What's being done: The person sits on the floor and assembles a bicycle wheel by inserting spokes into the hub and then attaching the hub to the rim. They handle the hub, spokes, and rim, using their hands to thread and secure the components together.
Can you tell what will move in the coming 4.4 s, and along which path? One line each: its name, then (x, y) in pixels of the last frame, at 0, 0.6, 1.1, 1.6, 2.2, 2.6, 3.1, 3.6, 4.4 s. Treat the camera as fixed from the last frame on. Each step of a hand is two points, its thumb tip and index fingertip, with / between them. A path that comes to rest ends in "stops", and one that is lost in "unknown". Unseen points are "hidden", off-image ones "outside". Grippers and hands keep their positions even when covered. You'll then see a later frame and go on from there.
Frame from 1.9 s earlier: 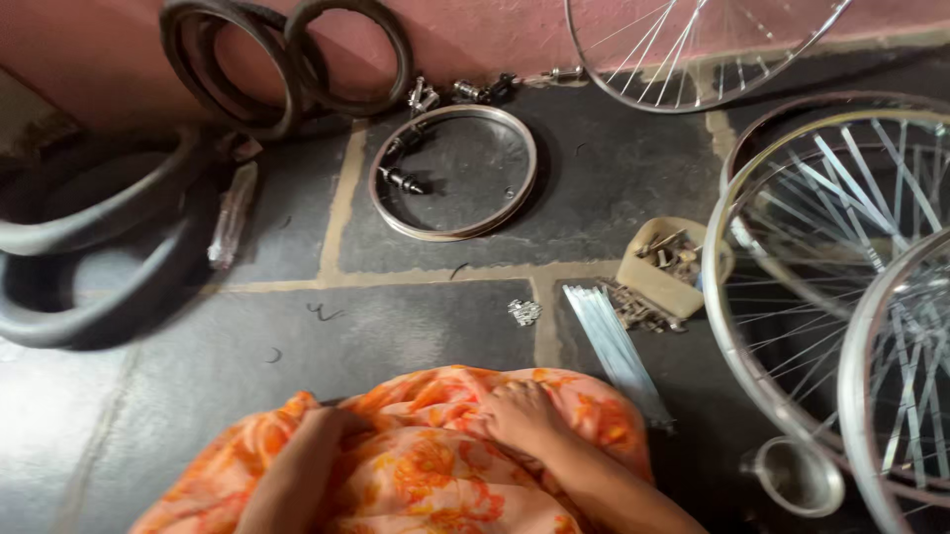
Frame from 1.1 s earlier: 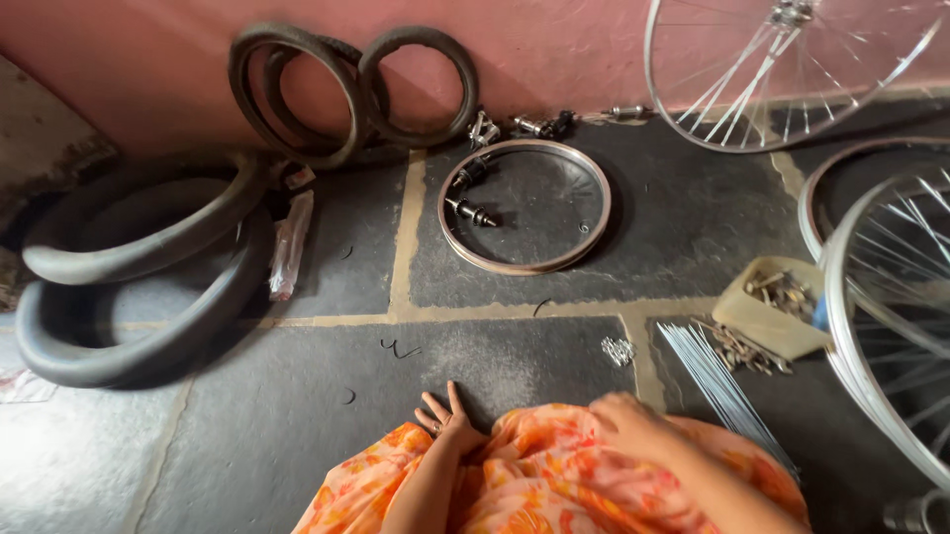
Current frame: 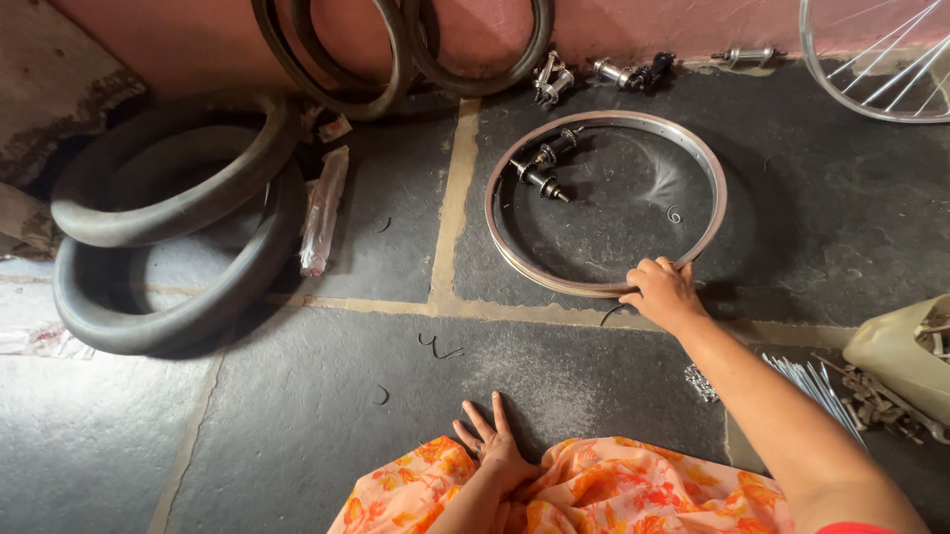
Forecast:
bare metal wheel rim: (606, 203) (630, 140) (635, 132) (620, 166) (631, 250) (628, 189) (651, 267) (646, 208) (569, 306)
silver wheel hub: (613, 73) (613, 73) (613, 73) (610, 125) (603, 163) (599, 153) (608, 212) (637, 325) (628, 416)
black wheel hub: (557, 147) (557, 147) (530, 135) (514, 150) stops
left hand: (552, 471)/(492, 394) (551, 480)/(491, 403) (553, 492)/(492, 414) (550, 501)/(490, 417) (556, 492)/(494, 414) (559, 493)/(497, 413) (564, 490)/(499, 412) stops
right hand: (621, 300)/(630, 285) (626, 241)/(637, 226) (601, 208)/(618, 189) (598, 252)/(614, 234) (652, 354)/(668, 333) (623, 276)/(639, 259) (675, 371)/(692, 347) (640, 297)/(657, 285) (625, 427)/(634, 404)

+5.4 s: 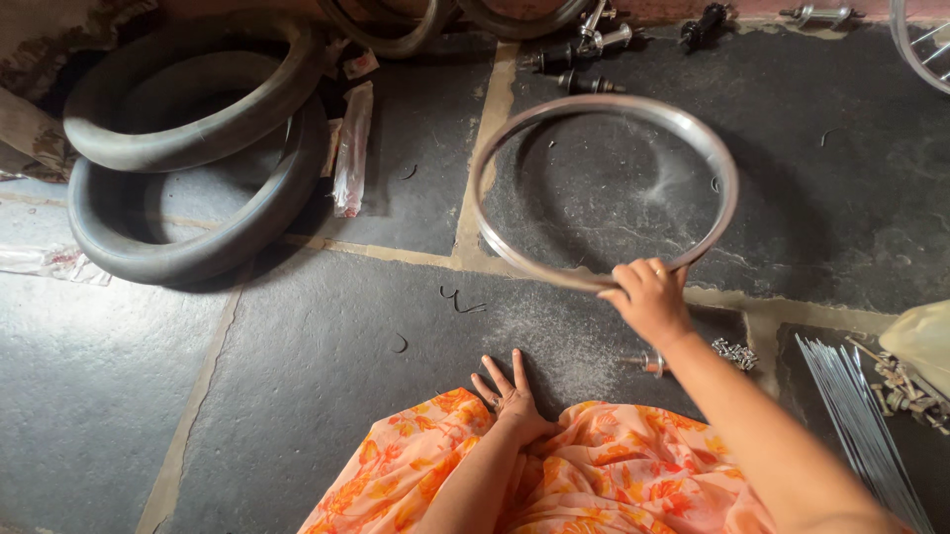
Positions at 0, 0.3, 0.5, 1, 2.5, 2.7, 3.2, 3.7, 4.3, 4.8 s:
bare metal wheel rim: (604, 191) (636, 159) stops
silver wheel hub: (658, 363) (658, 363) (658, 363) (696, 354) hidden outside outside outside outside (550, 526)
left hand: (568, 430)/(511, 352) (570, 431)/(512, 353) (569, 431)/(512, 353) (576, 425)/(516, 348) outside/(558, 514) (494, 515)/(496, 485) (489, 501)/(496, 473) outside (481, 433)/(486, 405) (483, 415)/(486, 398)
right hand: (601, 295)/(618, 280) (636, 265)/(649, 245) (641, 277)/(651, 239) (669, 324)/(654, 297) outside outside (749, 528)/(749, 478) (589, 455)/(582, 430) (634, 421)/(639, 393) (848, 462)/(893, 447)

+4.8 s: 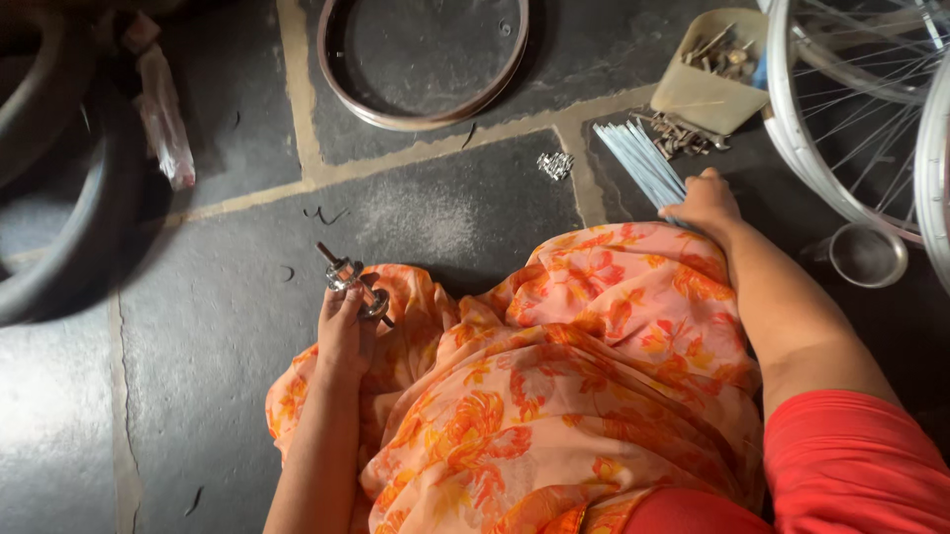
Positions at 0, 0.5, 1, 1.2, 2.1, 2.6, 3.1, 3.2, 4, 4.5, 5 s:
silver wheel hub: (358, 288) (361, 285) (362, 289) (371, 291) (445, 300) (418, 275) (416, 272) stops
small bunch of spokes: (653, 166) (653, 173) (667, 119) (619, 160) (513, 298) (528, 198) (503, 193) (497, 195) (490, 198) (493, 198) (498, 200)
left hand: (357, 287)/(355, 273) (362, 286)/(359, 272) (378, 285)/(371, 273) (397, 290)/(383, 279) (474, 303)/(464, 274) (448, 275)/(433, 238) (446, 266)/(446, 256) (444, 264)/(442, 261) (436, 259)/(431, 256) stops
right hand: (658, 212)/(683, 188) (663, 195)/(675, 189) (685, 149)/(682, 148) (626, 185)/(614, 184) (482, 298)/(464, 277) (495, 213)/(495, 210) (489, 210)/(497, 197) (485, 213)/(494, 204) (480, 212)/(478, 203) (484, 218)/(481, 211) (486, 218)/(481, 210)

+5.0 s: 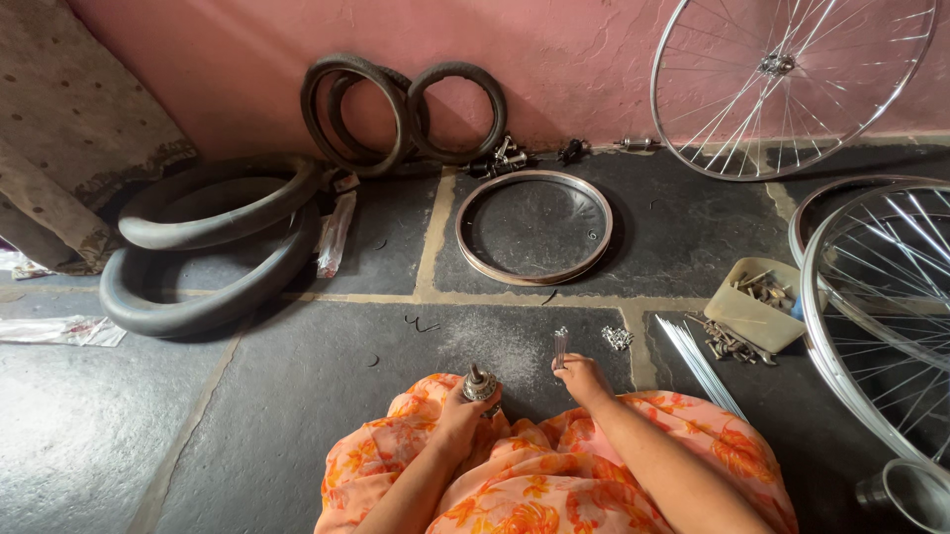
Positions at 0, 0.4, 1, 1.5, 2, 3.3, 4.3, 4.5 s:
silver wheel hub: (479, 387) (480, 388) (488, 393) (496, 396) (500, 397) (499, 392) (491, 389) (492, 389)
small bunch of spokes: (561, 353) (562, 343) (616, 353) (600, 395) (592, 404) (580, 400) (697, 347) (664, 333)
left hand: (500, 390)/(494, 382) (504, 393)/(497, 378) (513, 402)/(499, 381) (519, 409)/(508, 381) (520, 413)/(510, 385) (519, 406)/(507, 381) (512, 402)/(505, 379) (512, 401)/(504, 380)
right hand: (547, 365)/(545, 358) (550, 361)/(549, 357) (569, 366)/(575, 361) (543, 392)/(548, 387) (539, 397)/(544, 391) (551, 386)/(549, 380) (665, 354)/(665, 349) (638, 346)/(636, 341)

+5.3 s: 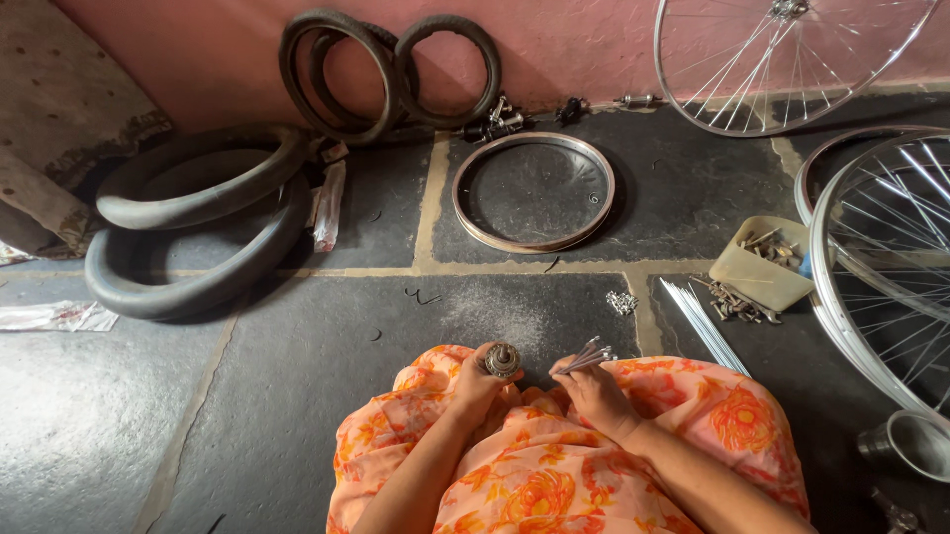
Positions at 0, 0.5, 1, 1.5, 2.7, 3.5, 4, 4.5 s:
silver wheel hub: (502, 360) (498, 358) (497, 362) (564, 274) (571, 311) (577, 303) stops
small bunch of spokes: (585, 360) (598, 358) (609, 370) (846, 426) (875, 429) (892, 288) (889, 251) (555, 206)
left hand: (522, 374)/(514, 353) (520, 370)/(509, 345) (519, 374)/(508, 339) (597, 297)/(575, 228) (611, 334)/(591, 278) (600, 325)/(589, 285) stops
right hand: (558, 377)/(558, 369) (565, 372)/(566, 365) (575, 370)/(574, 365) (733, 352)/(763, 353) (703, 363)/(723, 352) (718, 301)/(728, 287) (728, 293)/(740, 280) (639, 285)/(640, 259)

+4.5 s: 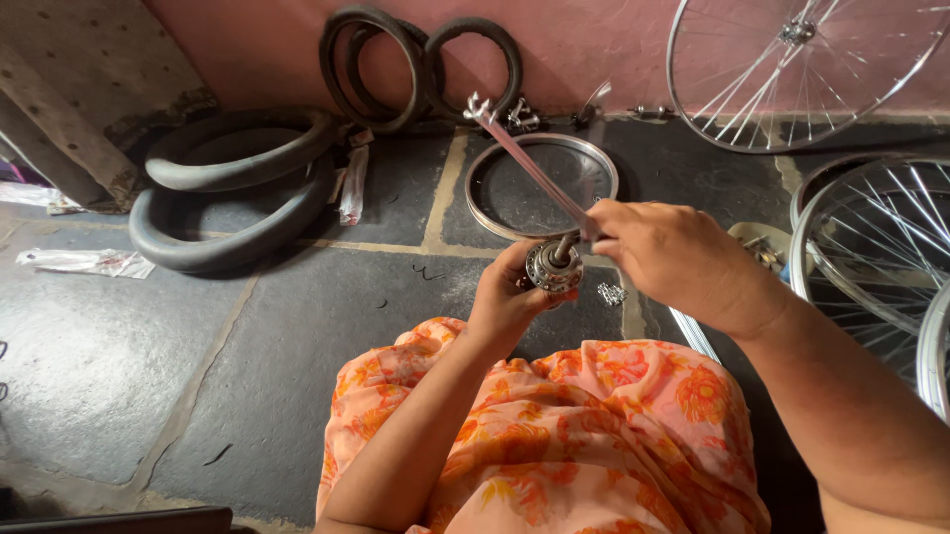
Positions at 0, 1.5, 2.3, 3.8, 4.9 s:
silver wheel hub: (554, 267) (531, 273) (538, 274) (549, 280) (484, 269)
small bunch of spokes: (537, 174) (735, 331) (737, 290) (659, 211) (525, 323)
left hand: (569, 290)/(563, 253) (557, 292)/(535, 264) (552, 290)/(542, 261) (557, 303)/(547, 267) (513, 277)/(492, 264)
right hand: (602, 246)/(604, 224) (642, 304)/(657, 298) (635, 285)/(645, 275) (596, 279)/(594, 262) (534, 353)/(527, 343)

